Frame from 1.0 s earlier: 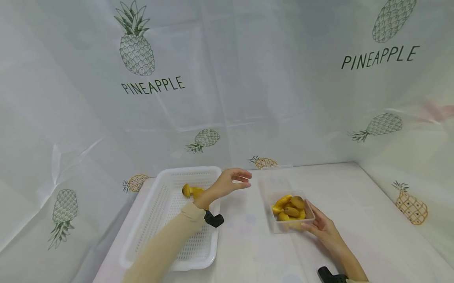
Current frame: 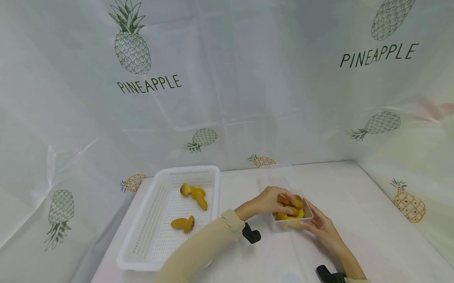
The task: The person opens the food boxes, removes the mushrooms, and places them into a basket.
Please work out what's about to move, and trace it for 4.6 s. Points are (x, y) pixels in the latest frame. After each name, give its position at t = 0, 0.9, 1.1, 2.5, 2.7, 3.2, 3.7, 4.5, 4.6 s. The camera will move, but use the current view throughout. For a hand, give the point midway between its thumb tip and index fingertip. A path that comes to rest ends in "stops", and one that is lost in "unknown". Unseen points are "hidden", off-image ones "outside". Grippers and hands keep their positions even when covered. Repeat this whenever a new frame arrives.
yellow mushroom with long stem: (294, 211) (294, 211) (294, 211) (291, 205) (287, 202) (276, 192) (257, 182) (211, 180) (207, 183)
left hand: (297, 211) (295, 214) (294, 213) (288, 203) (283, 199) (269, 189) (248, 182) (203, 183) (199, 184)

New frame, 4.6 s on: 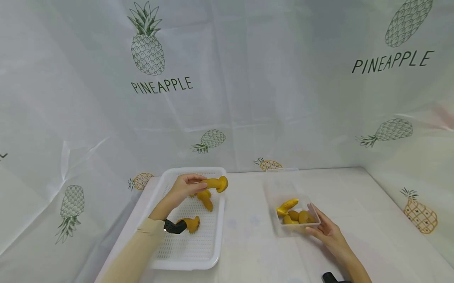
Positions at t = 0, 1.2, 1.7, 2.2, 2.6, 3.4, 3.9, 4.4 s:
yellow mushroom with long stem: (215, 184) (188, 200) stops
yellow mushroom with broad brown cap: (302, 216) (302, 216) (302, 216) (302, 216) (302, 216) (302, 216) (302, 216) (313, 210)
left hand: (206, 185) (191, 188) (222, 180) (258, 182) (280, 192) (311, 210) (312, 216) (313, 218)

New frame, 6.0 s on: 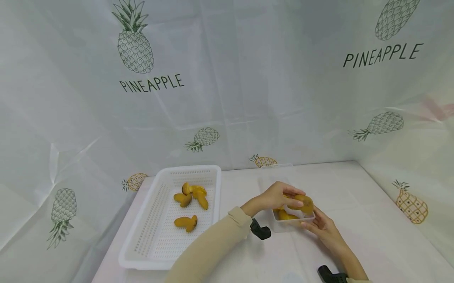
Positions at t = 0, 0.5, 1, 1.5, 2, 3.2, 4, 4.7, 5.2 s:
yellow mushroom with broad brown cap: (302, 204) (295, 197) (278, 189) (255, 183) (228, 179) (202, 220) stops
left hand: (308, 203) (300, 195) (283, 186) (258, 178) (229, 173) (195, 192) (234, 180) (280, 199) (295, 208)

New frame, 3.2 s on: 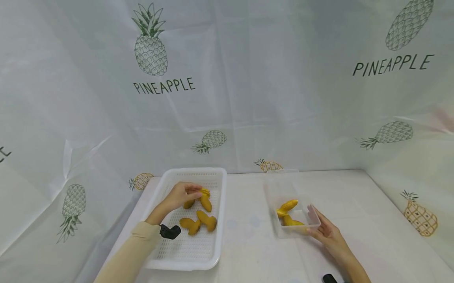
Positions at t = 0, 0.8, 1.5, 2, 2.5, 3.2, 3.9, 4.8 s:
yellow mushroom with round cap: (292, 222) (292, 222) (292, 222) (292, 222) (292, 222) (295, 221) (296, 219) (301, 218)
left hand: (201, 193) (241, 183) (286, 203) (301, 213) (300, 221) (298, 227) (304, 223) (303, 220)

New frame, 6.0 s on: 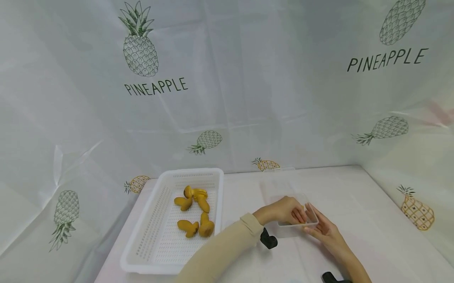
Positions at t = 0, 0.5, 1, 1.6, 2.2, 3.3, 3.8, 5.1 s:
yellow mushroom with round cap: hidden hidden (299, 220) (306, 217) (301, 203) (231, 180) (203, 190) (207, 208)
left hand: (307, 227) (309, 227) (309, 228) (311, 221) (303, 203) (230, 180) (201, 190) (219, 179)

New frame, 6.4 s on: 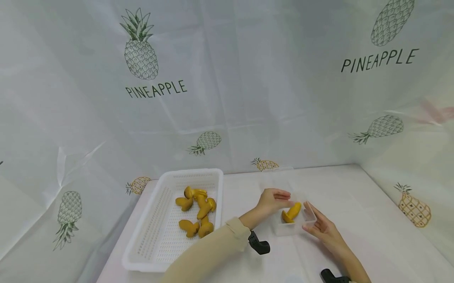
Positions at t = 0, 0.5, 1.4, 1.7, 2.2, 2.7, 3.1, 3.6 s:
bright yellow mushroom: (292, 212) (292, 212) (296, 211) (297, 212) (298, 212) (299, 210) (300, 209) (300, 200)
left hand: (296, 203) (302, 205) (304, 210) (303, 213) (304, 214) (305, 212) (305, 208) (306, 198)

